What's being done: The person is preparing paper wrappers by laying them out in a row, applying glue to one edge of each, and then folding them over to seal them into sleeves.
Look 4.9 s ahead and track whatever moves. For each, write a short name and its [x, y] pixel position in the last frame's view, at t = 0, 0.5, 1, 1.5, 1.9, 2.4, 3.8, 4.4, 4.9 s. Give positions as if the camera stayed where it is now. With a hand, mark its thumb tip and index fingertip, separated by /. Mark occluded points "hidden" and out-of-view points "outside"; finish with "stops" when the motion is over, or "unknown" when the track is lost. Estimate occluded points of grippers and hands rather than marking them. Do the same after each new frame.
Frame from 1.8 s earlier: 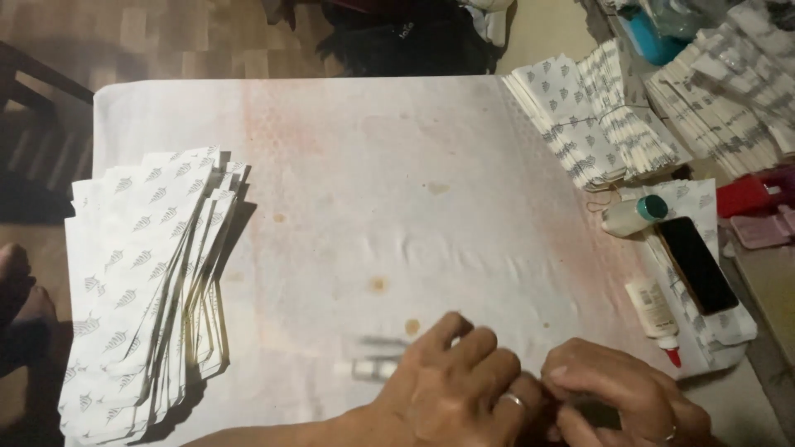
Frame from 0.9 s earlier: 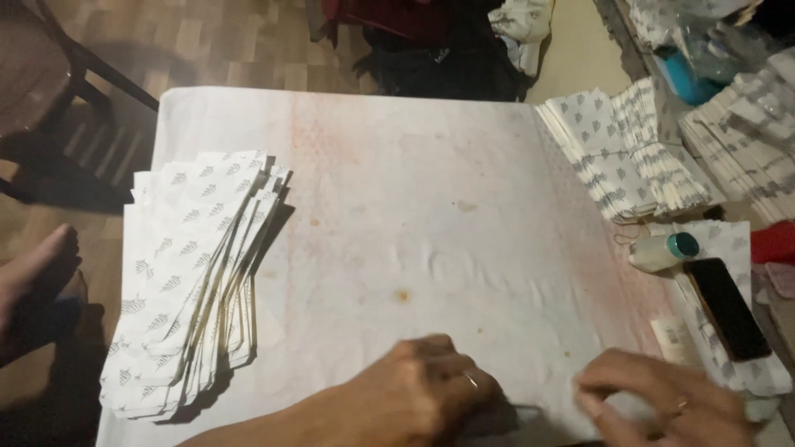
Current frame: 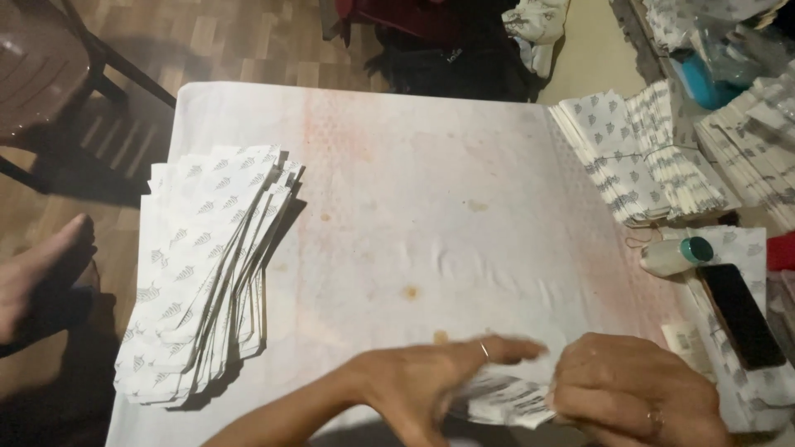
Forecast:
stack of paper sleeves with black logo: [497, 400] [446, 332] [406, 249] [428, 142] [435, 132] stops
batch of leaf-print paper wrappers: hidden hidden hidden hidden [211, 244] [300, 263] [326, 280] stops
left hand: outside/[536, 351] [467, 376]/[478, 269] [386, 281]/[386, 201] [203, 274]/[174, 231] [230, 290]/[209, 253] [349, 299]/[336, 264] [468, 350]/[469, 343] [470, 346]/[474, 341] [459, 344]/[466, 335]
right hand: [552, 420]/[551, 403] [586, 296]/[543, 253] [484, 228]/[487, 202] [481, 139]/[486, 126] [490, 128]/[493, 121] [409, 254]/[398, 227] [483, 348]/[488, 345] [483, 344]/[490, 345] [486, 343]/[487, 337]

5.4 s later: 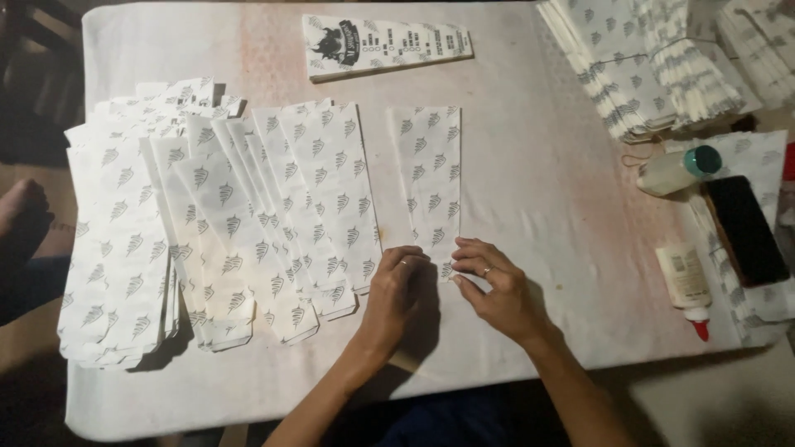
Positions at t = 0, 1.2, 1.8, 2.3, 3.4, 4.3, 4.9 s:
leaf-print paper wrapper: [430, 191] [590, 201] stops
leaf-print paper wrapper: hidden [469, 202] [474, 203] [473, 202] [536, 208] [548, 207] [548, 205]
left hand: [429, 281]/[429, 268] [475, 293]/[479, 282] [484, 301]/[488, 294] [480, 292]/[481, 286] [548, 293]/[557, 275] [531, 292]/[550, 267] [438, 278]/[435, 248]
right hand: [455, 277]/[451, 266] [525, 296]/[518, 282] [500, 300]/[499, 288] [499, 293]/[503, 289] [594, 282]/[602, 266] [602, 285]/[612, 271] [488, 300]/[482, 277]

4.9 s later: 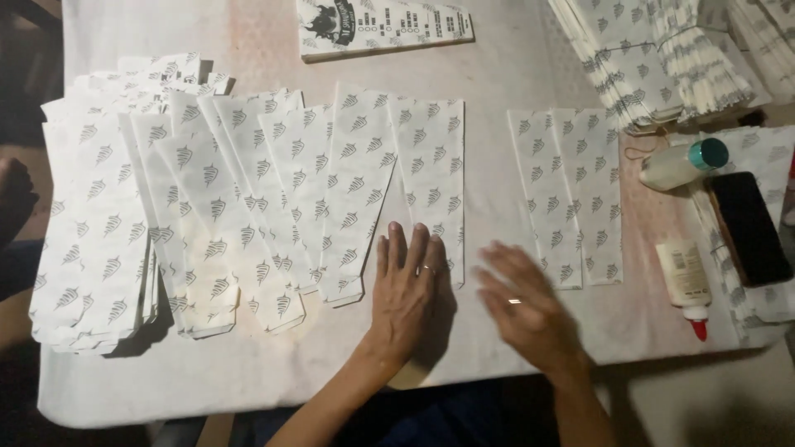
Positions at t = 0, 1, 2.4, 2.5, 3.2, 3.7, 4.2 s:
leaf-print paper wrapper: [431, 189] [435, 192] [438, 194] [450, 193] [517, 192] stops
leaf-print paper wrapper: [355, 192] [355, 192] [355, 192] [355, 192] [355, 192] [364, 185] [448, 196]
left hand: [433, 267]/[431, 236] [452, 304]/[450, 294] [437, 293]/[454, 264] [454, 290]/[467, 264] [515, 291]/[529, 261] [361, 256]/[381, 220] [475, 293]/[478, 252]
right hand: [484, 291]/[479, 267] [462, 295]/[465, 291] [523, 286]/[505, 272] [554, 281]/[546, 265] [556, 287]/[566, 265] [556, 291]/[566, 272] [509, 294]/[511, 273]

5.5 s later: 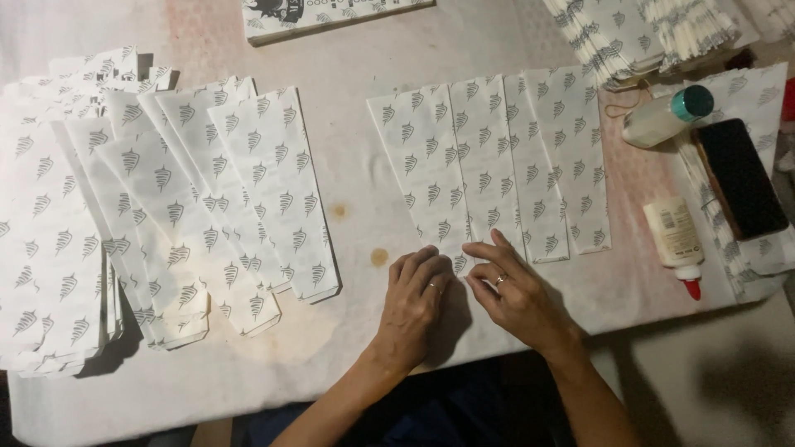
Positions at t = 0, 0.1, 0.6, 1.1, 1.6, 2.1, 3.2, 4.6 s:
leaf-print paper wrapper: [280, 192] [280, 192] [280, 192] [280, 192] [282, 194] [366, 189] [376, 188] [385, 189]
left hand: [452, 277]/[451, 276] [449, 277]/[450, 274] [446, 277]/[449, 270] [449, 272]/[460, 258] [320, 289]/[340, 235] [402, 288]/[408, 273] [407, 294]/[407, 285] [397, 292]/[414, 268]
right hand: [465, 277]/[472, 277] [467, 276]/[474, 277] [500, 270]/[495, 256] [495, 271]/[496, 254] [463, 283]/[457, 268] [447, 288]/[443, 268] [422, 289]/[429, 286] [453, 282]/[451, 262]

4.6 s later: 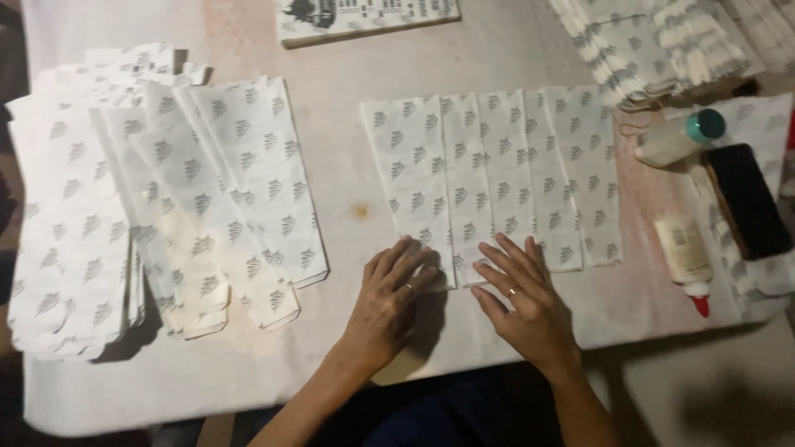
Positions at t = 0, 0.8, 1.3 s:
few overlapping leaf-print wrappers: [263, 181] [342, 192] [349, 198]
left hand: [415, 294]/[435, 270] [385, 286]/[395, 255] [374, 263]/[370, 241]
right hand: [472, 287]/[472, 266] [434, 290]/[428, 273] [433, 291]/[428, 271]

